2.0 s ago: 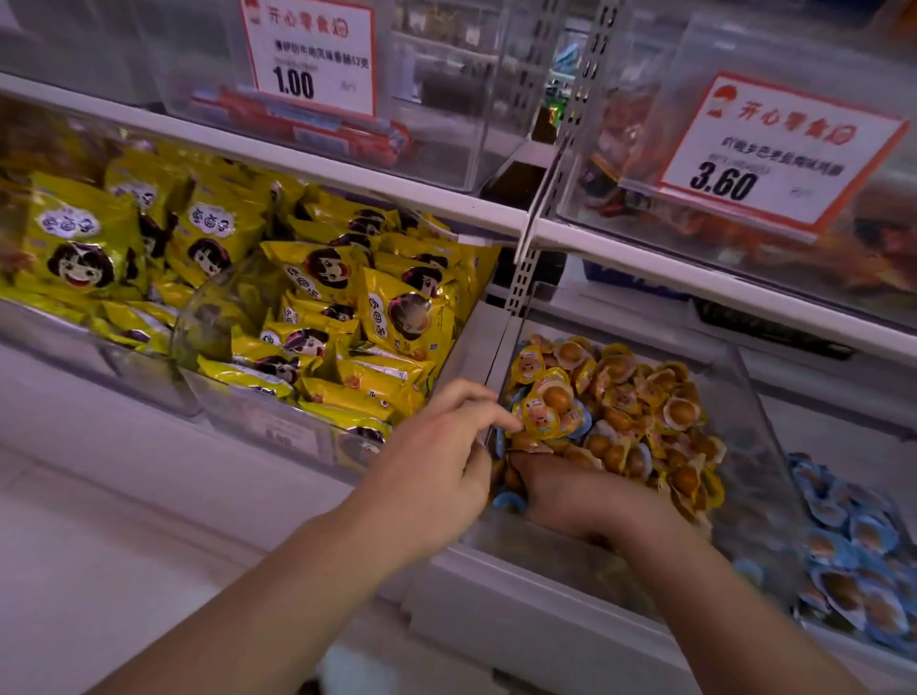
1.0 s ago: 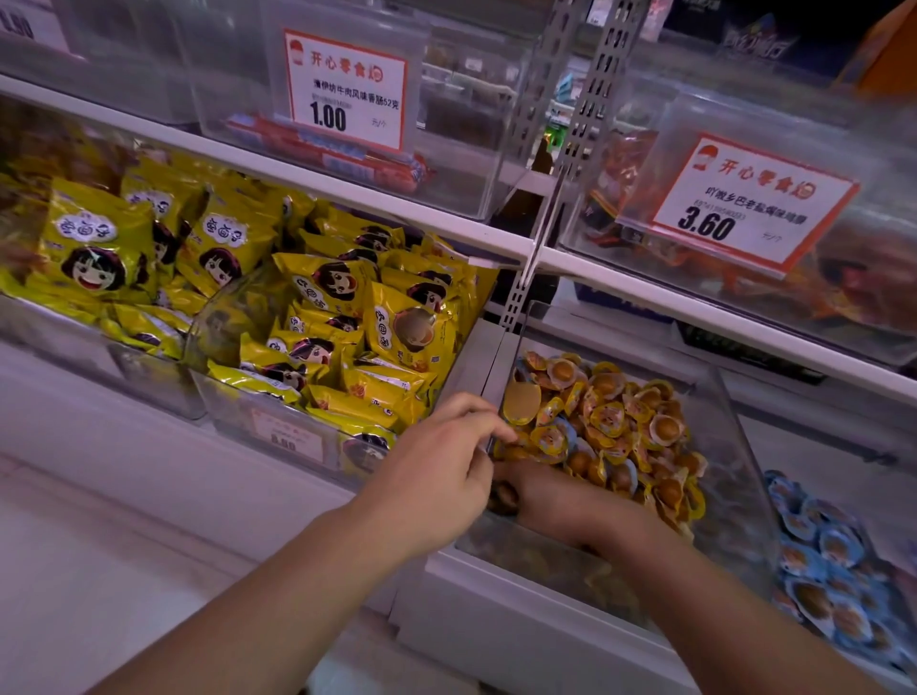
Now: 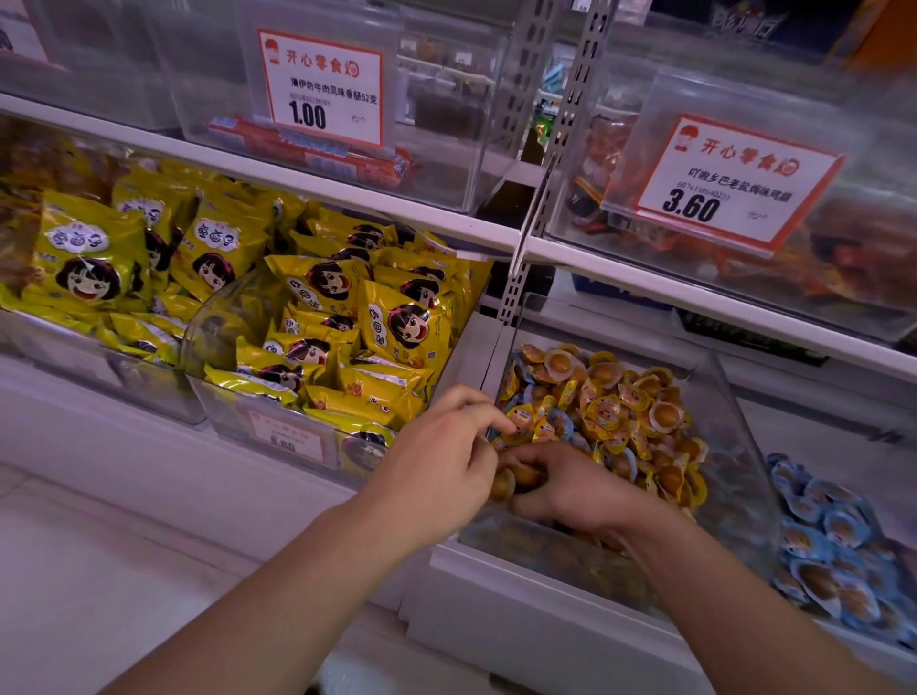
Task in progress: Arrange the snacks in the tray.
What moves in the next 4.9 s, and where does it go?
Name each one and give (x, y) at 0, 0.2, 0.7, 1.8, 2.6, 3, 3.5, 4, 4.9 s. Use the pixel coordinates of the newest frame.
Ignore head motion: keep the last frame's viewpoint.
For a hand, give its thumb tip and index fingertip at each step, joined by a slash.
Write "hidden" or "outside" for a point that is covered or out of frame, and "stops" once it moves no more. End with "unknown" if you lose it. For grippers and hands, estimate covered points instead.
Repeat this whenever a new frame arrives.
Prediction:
bunch of blue quail egg packets: hidden hidden (556, 430) (594, 447) (727, 441) (817, 437) hidden hidden hidden
left hand: (485, 436)/(519, 429) (488, 435)/(519, 430) (495, 387)/(525, 364) (595, 417)/(603, 417) (719, 415)/(692, 354) (762, 424)/(763, 384) (645, 429)/(667, 433) (470, 443)/(512, 411) (486, 418)/(518, 396)
right hand: (504, 506)/(488, 487) (490, 507)/(474, 487) (551, 417)/(552, 403) (640, 415)/(639, 403) (681, 405)/(638, 397) (803, 436)/(819, 411) outside/(900, 445) (519, 448)/(510, 401) (516, 434)/(517, 419)

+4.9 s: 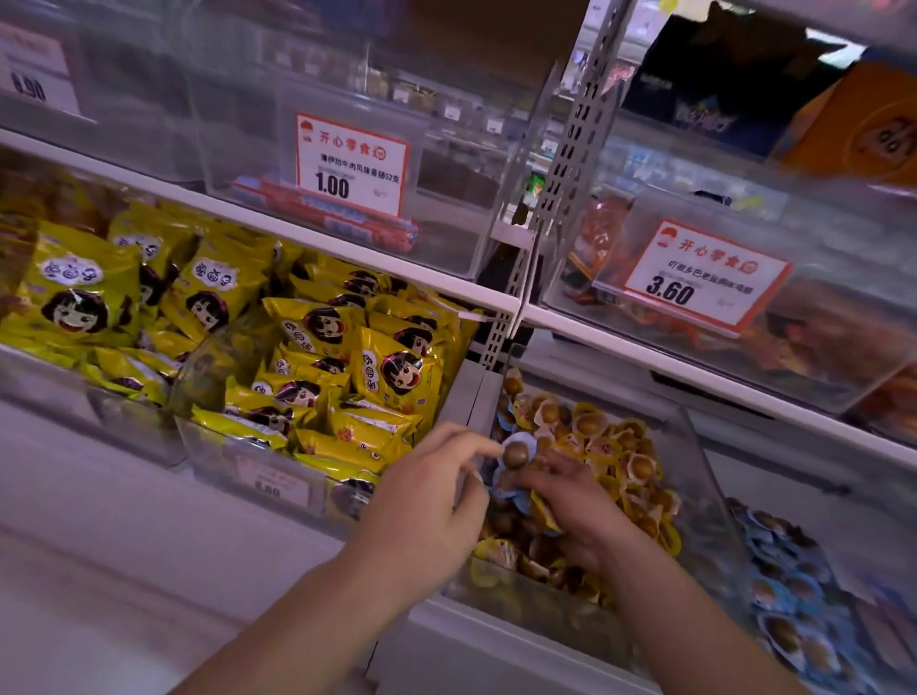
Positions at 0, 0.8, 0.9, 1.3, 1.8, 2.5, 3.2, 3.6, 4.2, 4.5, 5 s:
bunch of blue quail egg packets: (514, 470) (582, 484) (587, 489) (581, 483) (585, 481) (570, 477) (649, 474) (638, 467) (682, 502) (785, 497) hidden
left hand: (479, 470)/(509, 450) (585, 448)/(591, 453) (581, 453)/(589, 453) (587, 476)/(588, 459) (590, 486)/(594, 465) (596, 481)/(600, 469) (671, 486)/(667, 461) (654, 464)/(661, 452) (717, 516)/(693, 418) (681, 500)/(698, 484) (477, 439)/(510, 433)
right hand: (502, 483)/(502, 468) (608, 474)/(584, 451) (604, 471)/(588, 449) (602, 475)/(606, 446) (601, 481)/(592, 469) (583, 579)/(587, 558) (681, 474)/(653, 512) (667, 478)/(656, 504) (677, 456)/(647, 444) (795, 455)/(765, 457) (560, 486)/(545, 460)

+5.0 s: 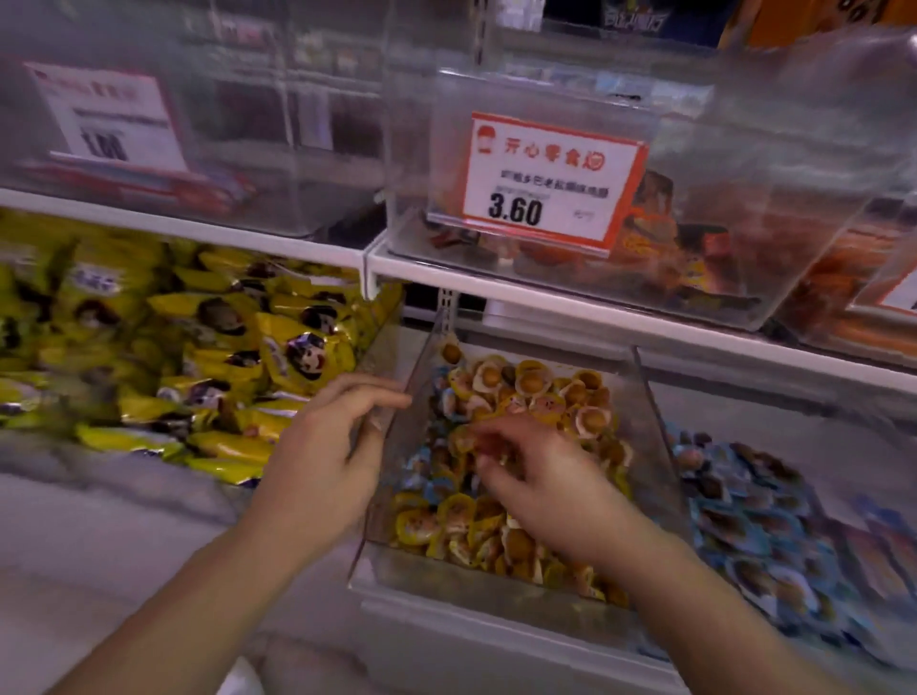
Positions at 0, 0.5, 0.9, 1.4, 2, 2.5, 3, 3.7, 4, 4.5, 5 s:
bunch of blue quail egg packets: hidden (420, 481) (427, 478) (476, 447) (344, 403) (344, 411) (354, 413) (590, 484) (683, 457) hidden hidden
left hand: (376, 417)/(413, 406) (365, 420)/(403, 406) (376, 420)/(413, 406) (397, 403)/(432, 392) (364, 384)/(385, 380) (359, 399)/(379, 384) (368, 402)/(386, 388) (592, 446)/(589, 390) (639, 458)/(630, 399) (595, 511)/(610, 496) (407, 410)/(433, 402)
right hand: (477, 456)/(464, 429) (393, 511)/(404, 476) (402, 507)/(402, 474) (472, 457)/(466, 426) (472, 474)/(469, 482) (440, 437)/(463, 449) (432, 427)/(441, 394) (586, 421)/(532, 419) (669, 400)/(656, 415) (885, 533)/(849, 516) (608, 431)/(578, 413)

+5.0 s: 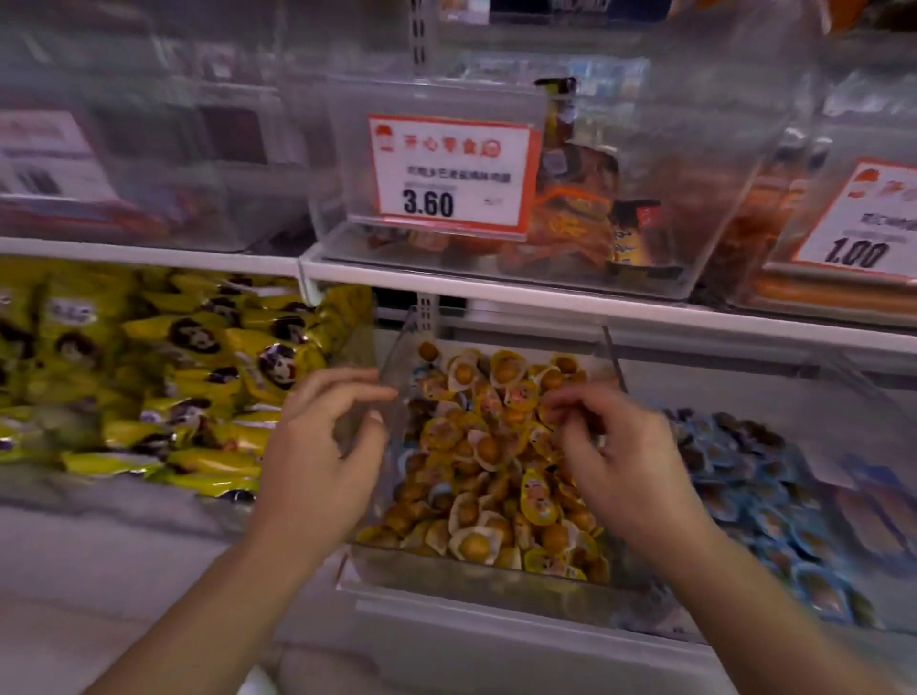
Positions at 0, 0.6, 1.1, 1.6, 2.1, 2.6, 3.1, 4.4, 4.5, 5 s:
bunch of blue quail egg packets: hidden hidden (411, 449) (506, 417) (508, 444) (464, 448) (482, 466) (482, 450) (497, 402) (564, 427)
left hand: (370, 410)/(394, 400) (325, 447)/(336, 403) (300, 497)/(316, 471) (473, 465)/(466, 426) (494, 460)/(495, 415) (468, 453)/(483, 421) (522, 528)/(502, 505) (453, 395)/(458, 382) (496, 383)/(504, 370) (510, 390)/(542, 377)
right hand: (565, 412)/(536, 398) (398, 471)/(410, 384) (402, 485)/(413, 458) (497, 404)/(494, 408) (529, 412)/(497, 416) (520, 429)/(515, 407) (488, 488)/(476, 443) (501, 406)/(469, 417) (519, 400)/(472, 409) (535, 399)/(527, 406)

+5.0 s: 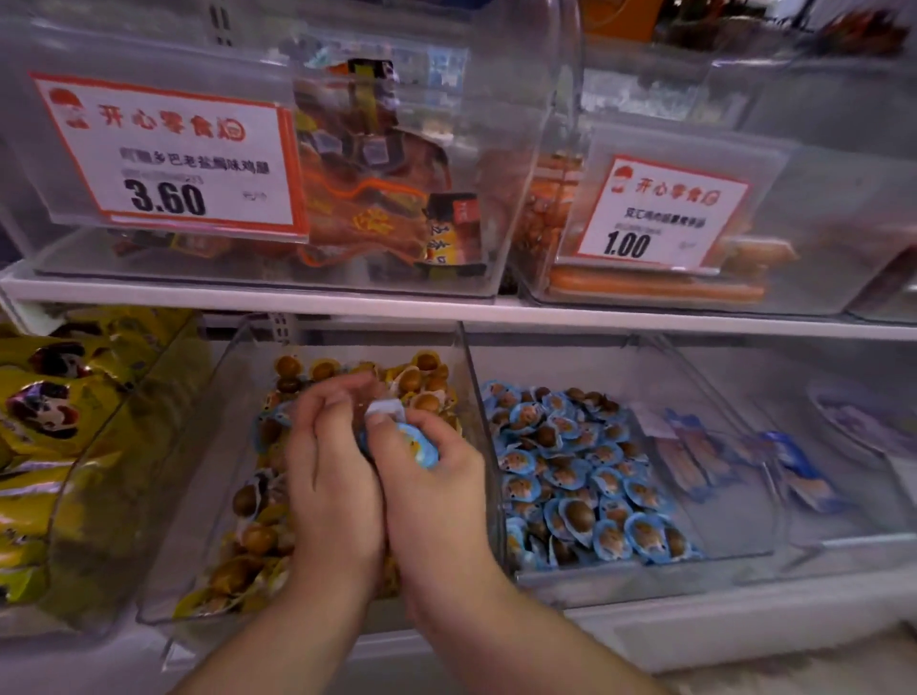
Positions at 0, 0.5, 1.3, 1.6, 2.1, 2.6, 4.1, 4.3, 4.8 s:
bunch of blue quail egg packets: hidden hidden hidden hidden (276, 439) (276, 472) (270, 492) (274, 482) (396, 449)
left hand: (339, 406)/(375, 386) (329, 479)/(343, 458) (304, 489)/(311, 465) (315, 498)/(313, 487) (267, 428)/(251, 430) (263, 427)/(300, 434) (260, 450)/(280, 442) (262, 437)/(278, 434) (408, 462)/(398, 387)
right hand: (367, 412)/(359, 420) (499, 420)/(516, 464) (460, 500)/(440, 494) (409, 451)/(397, 428) (315, 468)/(302, 442) (347, 415)/(338, 400) (305, 470)/(297, 462) (331, 396)/(329, 401) (395, 393)/(346, 408)

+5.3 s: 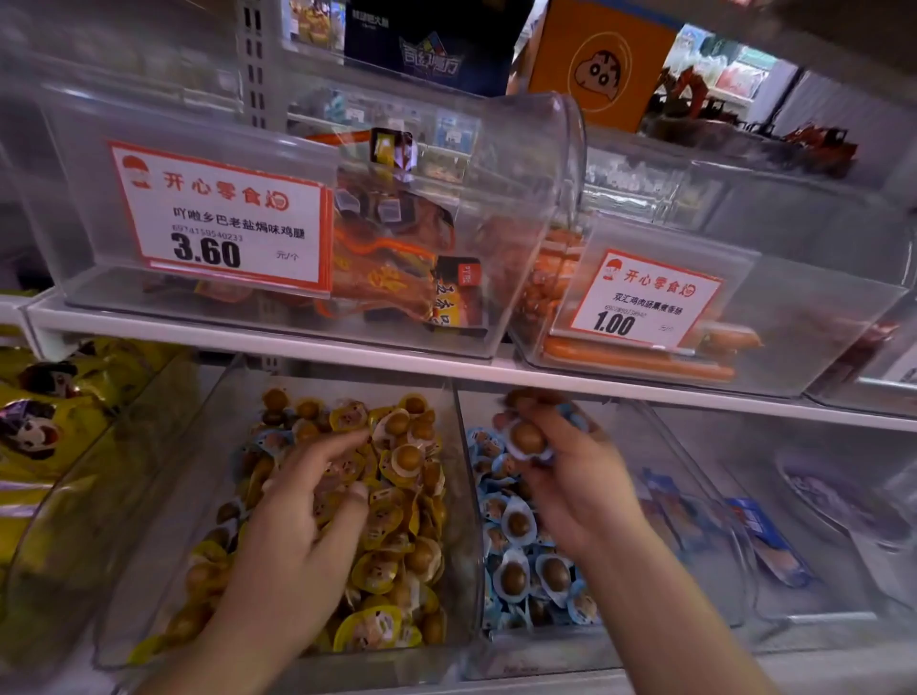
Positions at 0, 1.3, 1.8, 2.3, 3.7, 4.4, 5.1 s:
bunch of blue quail egg packets: hidden hidden (353, 428) (313, 492) (141, 556) (69, 535) (243, 531)
left hand: (367, 480)/(371, 429) (143, 515)/(143, 434) (169, 524)/(215, 480) (298, 460)/(335, 466) (160, 468)/(181, 494) (58, 459)/(97, 477) (220, 433)/(249, 457)
right hand: (515, 412)/(516, 400) (228, 484)/(256, 431) (320, 442)/(320, 441) (338, 450)/(305, 459) (310, 453)/(304, 425) (257, 456)/(261, 431) (274, 524)/(244, 532)

